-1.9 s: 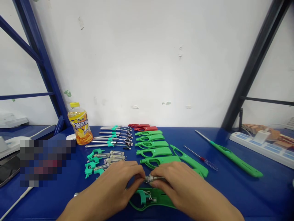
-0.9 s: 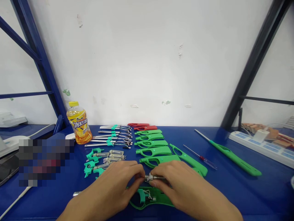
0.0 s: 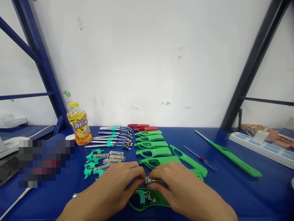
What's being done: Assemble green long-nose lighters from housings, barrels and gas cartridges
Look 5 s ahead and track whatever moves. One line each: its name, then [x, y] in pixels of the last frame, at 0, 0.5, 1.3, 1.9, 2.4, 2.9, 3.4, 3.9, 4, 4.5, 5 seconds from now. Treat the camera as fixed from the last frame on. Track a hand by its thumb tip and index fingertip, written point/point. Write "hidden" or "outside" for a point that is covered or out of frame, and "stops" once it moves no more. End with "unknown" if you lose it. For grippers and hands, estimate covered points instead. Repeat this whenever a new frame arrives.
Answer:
clear gas cartridge: [154, 180] [154, 181] [155, 184] [156, 181] [156, 181] [155, 181] [158, 185] [160, 190] [160, 191] [159, 192] [160, 193]
metal barrel with teal collar: [76, 195] [76, 195] [77, 195] [76, 196] [77, 195] [77, 196] [98, 194] [114, 193] [114, 194] [114, 194] hidden
left hand: [143, 180]/[144, 188] [141, 179]/[142, 189] [141, 182]/[141, 194] [141, 178]/[143, 184] [140, 177]/[142, 187] [139, 178]/[140, 188] [137, 178]/[141, 183] [117, 188]/[120, 191] [117, 189]/[121, 195] [115, 189]/[122, 196] [113, 191]/[119, 196]
right hand: [150, 184]/[155, 194] [150, 184]/[158, 195] [152, 188]/[158, 200] [157, 187]/[159, 194] [156, 185]/[160, 194] [154, 186]/[158, 194] [153, 193]/[155, 194] [159, 203]/[158, 199] [160, 204]/[158, 200] [160, 202]/[156, 202] [161, 201]/[156, 199]

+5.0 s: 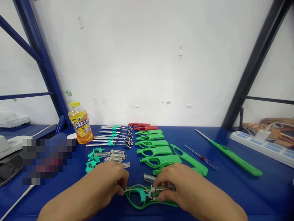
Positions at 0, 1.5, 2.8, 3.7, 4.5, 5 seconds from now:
clear gas cartridge: [160, 191] [158, 195] [164, 198] [164, 198] [164, 198] hidden
green housing cover half: [190, 161] [190, 161] [190, 161] [189, 160] [182, 164] [161, 190]
left hand: [115, 189]/[120, 194] [112, 190]/[121, 194] [126, 192]/[137, 200] [127, 192]/[139, 200] [127, 184]/[141, 184] [129, 184]/[135, 191]
right hand: [161, 198]/[156, 196] [159, 199]/[157, 201] [186, 169]/[178, 171] [189, 159]/[190, 159] [180, 165]/[176, 157] [162, 201]/[159, 186]

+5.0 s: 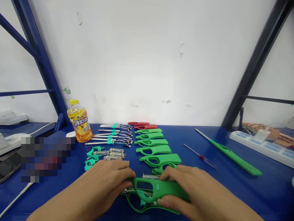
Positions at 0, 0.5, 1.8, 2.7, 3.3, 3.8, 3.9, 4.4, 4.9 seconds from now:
metal barrel with teal collar: hidden hidden hidden [86, 179] [134, 170] [135, 166] [134, 165] [130, 164] [128, 160]
green housing half with teal trigger: [153, 205] [153, 205] [153, 205] [155, 204] [164, 180] [168, 178] [167, 178] [156, 177] [156, 171]
green housing cover half: [161, 189] [152, 197] [151, 199] [157, 197] [167, 173] [172, 171] [170, 171] [162, 170] [160, 164]
right hand: [161, 200]/[158, 185] [153, 210]/[152, 195] [153, 212]/[153, 201] [167, 215]/[159, 195] [170, 182]/[165, 168] [170, 179]/[163, 168] [167, 180]/[160, 171] [162, 179]/[161, 176] [161, 170]/[157, 157]

